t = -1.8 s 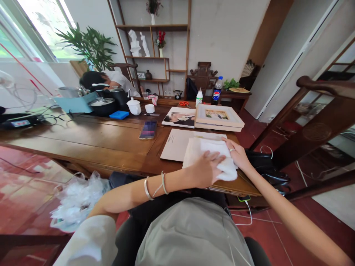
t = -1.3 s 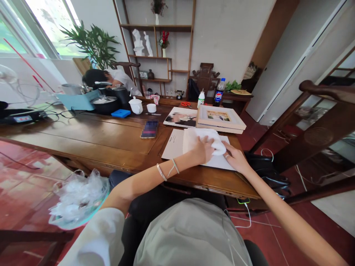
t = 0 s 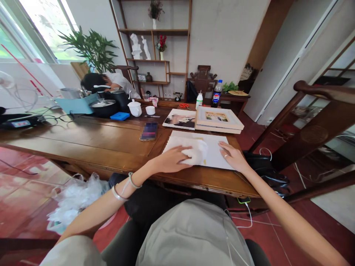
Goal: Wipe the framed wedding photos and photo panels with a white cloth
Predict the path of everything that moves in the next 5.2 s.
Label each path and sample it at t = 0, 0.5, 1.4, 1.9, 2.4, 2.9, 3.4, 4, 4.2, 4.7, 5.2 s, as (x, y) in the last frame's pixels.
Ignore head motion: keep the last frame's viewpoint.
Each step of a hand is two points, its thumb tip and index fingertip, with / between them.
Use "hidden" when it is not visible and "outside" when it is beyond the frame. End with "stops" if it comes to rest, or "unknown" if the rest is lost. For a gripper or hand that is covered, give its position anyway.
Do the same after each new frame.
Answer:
white cloth: (187, 151) (178, 142) (178, 142) (178, 140) (181, 147) (182, 133) (186, 152) (191, 142) (192, 154) (194, 133) (197, 133)
left hand: (190, 166)/(188, 164) (183, 156)/(185, 154) (184, 155)/(183, 154) (185, 152)/(181, 151) (186, 160)/(182, 159) (189, 142)/(188, 140) (192, 170)/(192, 168) (202, 157)/(201, 155) (203, 173)/(201, 171) (191, 139)/(192, 138) (194, 138)/(196, 137)

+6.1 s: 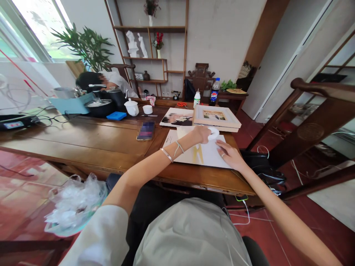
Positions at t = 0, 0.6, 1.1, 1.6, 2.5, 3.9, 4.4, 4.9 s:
white cloth: (200, 134) (208, 159) (195, 138) (192, 154) (177, 146) (179, 136) (178, 144) (182, 138)
left hand: (205, 139)/(207, 138) (218, 178)/(218, 176) (202, 149)/(203, 146) (198, 173)/(198, 171) (181, 162)/(180, 160) (181, 145)/(183, 144) (176, 157)/(180, 156) (186, 151)/(187, 148)

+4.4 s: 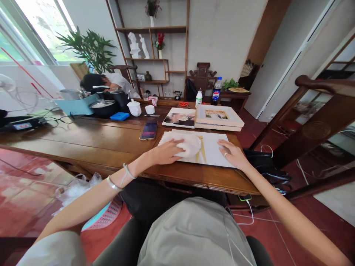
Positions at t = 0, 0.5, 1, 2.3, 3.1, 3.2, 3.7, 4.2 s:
white cloth: (180, 143) (184, 137) (189, 136) (204, 133) (219, 134) (219, 135) (203, 135) (204, 155)
left hand: (179, 156)/(183, 155) (188, 150)/(189, 147) (196, 149)/(197, 145) (215, 136)/(210, 136) (234, 138)/(225, 137) (234, 138)/(226, 137) (214, 143)/(217, 143) (213, 174)/(213, 170)

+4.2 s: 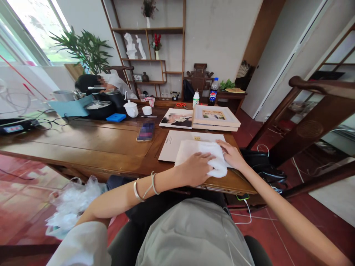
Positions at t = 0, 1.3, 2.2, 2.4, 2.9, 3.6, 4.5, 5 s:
white cloth: (201, 156) (196, 142) (180, 138) (176, 154) (178, 133) (179, 138) (178, 147) (188, 143)
left hand: (210, 175)/(210, 170) (204, 155)/(205, 152) (184, 150)/(185, 150) (177, 169)/(178, 170) (184, 144)/(183, 142) (182, 150)/(182, 149) (176, 160)/(176, 164) (192, 156)/(191, 156)

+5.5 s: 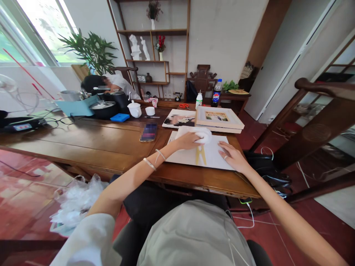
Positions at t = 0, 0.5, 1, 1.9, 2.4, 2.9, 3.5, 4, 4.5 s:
white cloth: (194, 136) (196, 159) (204, 135) (213, 144) (197, 153) (177, 142) (169, 144) (163, 141) (148, 155)
dark wedding photo panel with white back: (199, 151) (199, 151) (199, 151) (199, 151) (199, 151) (198, 150) (209, 167) (232, 167) (260, 85)
left hand: (204, 143)/(200, 144) (204, 176)/(206, 174) (215, 136)/(209, 135) (225, 159)/(224, 154) (203, 168)/(206, 165) (178, 153)/(185, 154) (170, 153)/(180, 150) (161, 151)/(172, 150) (157, 175)/(161, 173)
right hand: (220, 151)/(216, 145) (220, 152)/(216, 145) (220, 152)/(216, 145) (233, 141)/(226, 137) (221, 151)/(217, 148) (197, 165)/(194, 149) (205, 189)/(202, 170) (245, 186)/(234, 170) (288, 93)/(293, 85)

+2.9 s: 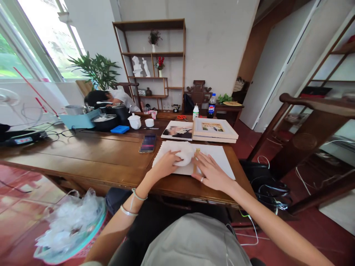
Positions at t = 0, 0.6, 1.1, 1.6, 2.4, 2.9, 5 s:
white cloth: (175, 154) (167, 155) (162, 152) (146, 167) (133, 167) stops
dark wedding photo panel with white back: (195, 160) (207, 177) (225, 177) (243, 104) (173, 159) (168, 159) (176, 135)
white-edged wedding portrait panel: (178, 130) (178, 130) (178, 130) (178, 130) (178, 130) (177, 130) (174, 118)
left hand: (176, 165)/(183, 165) (169, 165)/(177, 161) (159, 162)/(170, 162) (155, 187)/(159, 185) (172, 169)/(179, 158) (167, 167)/(174, 159) (171, 134)/(170, 133)
right hand: (194, 176)/(191, 160) (203, 201)/(200, 181) (239, 194)/(227, 179) (263, 112)/(267, 105) (190, 146)/(186, 149) (180, 134)/(183, 131) (183, 120)/(178, 119)

